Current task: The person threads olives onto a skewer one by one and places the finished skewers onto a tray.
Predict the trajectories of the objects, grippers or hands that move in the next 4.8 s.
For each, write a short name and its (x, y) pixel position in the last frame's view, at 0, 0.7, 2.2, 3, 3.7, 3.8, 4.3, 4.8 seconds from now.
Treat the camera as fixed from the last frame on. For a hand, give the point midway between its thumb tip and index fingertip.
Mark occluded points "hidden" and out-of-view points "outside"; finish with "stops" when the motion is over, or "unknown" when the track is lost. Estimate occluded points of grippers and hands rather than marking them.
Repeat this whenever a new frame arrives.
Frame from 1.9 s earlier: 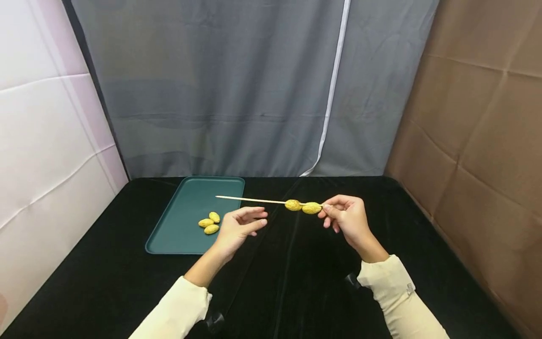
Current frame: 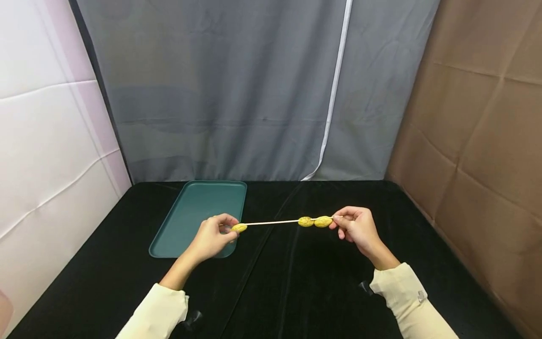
wooden skewer with olives: (290, 221) (298, 222) (299, 222) (301, 217) (299, 215) (299, 215) (298, 218) (295, 218)
yellow-green olive: (239, 228) (245, 225) (247, 224) (249, 213) (251, 209) (251, 209) (254, 213) (258, 216)
left hand: (227, 228) (232, 227) (235, 223) (237, 212) (239, 208) (239, 208) (243, 214) (248, 216)
right hand: (320, 217) (329, 220) (331, 220) (333, 220) (331, 220) stops

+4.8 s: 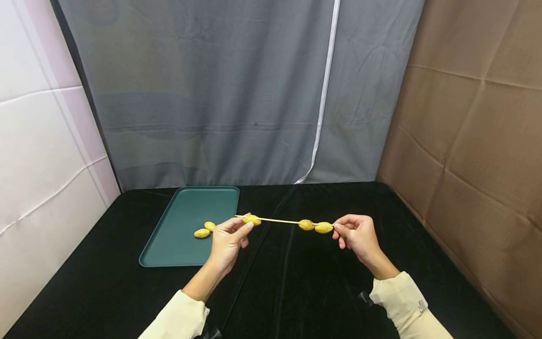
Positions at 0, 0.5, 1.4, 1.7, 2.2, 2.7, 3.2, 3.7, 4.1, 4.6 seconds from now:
wooden skewer with olives: (289, 221) (288, 222) (283, 222) (280, 220) (279, 220) (277, 220) (275, 221) (274, 218) (280, 209) (285, 209)
yellow-green olive: (252, 220) (257, 221) (262, 223) (263, 222) (267, 221) (271, 222) (274, 223) (274, 220) (281, 211) (286, 211)
left hand: (241, 221) (247, 221) (251, 223) (252, 222) (257, 221) (262, 221) (264, 222) (264, 221) (255, 228) (193, 223)
right hand: (321, 225) (321, 225) (316, 225) (314, 225) (311, 224) (311, 224) (308, 225) (307, 223) (312, 214) (316, 215)

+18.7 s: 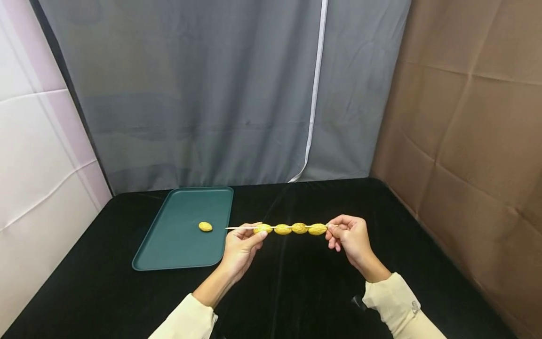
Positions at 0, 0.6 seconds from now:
yellow-green olive: (263, 230) (273, 225)
left hand: (253, 228) (228, 221)

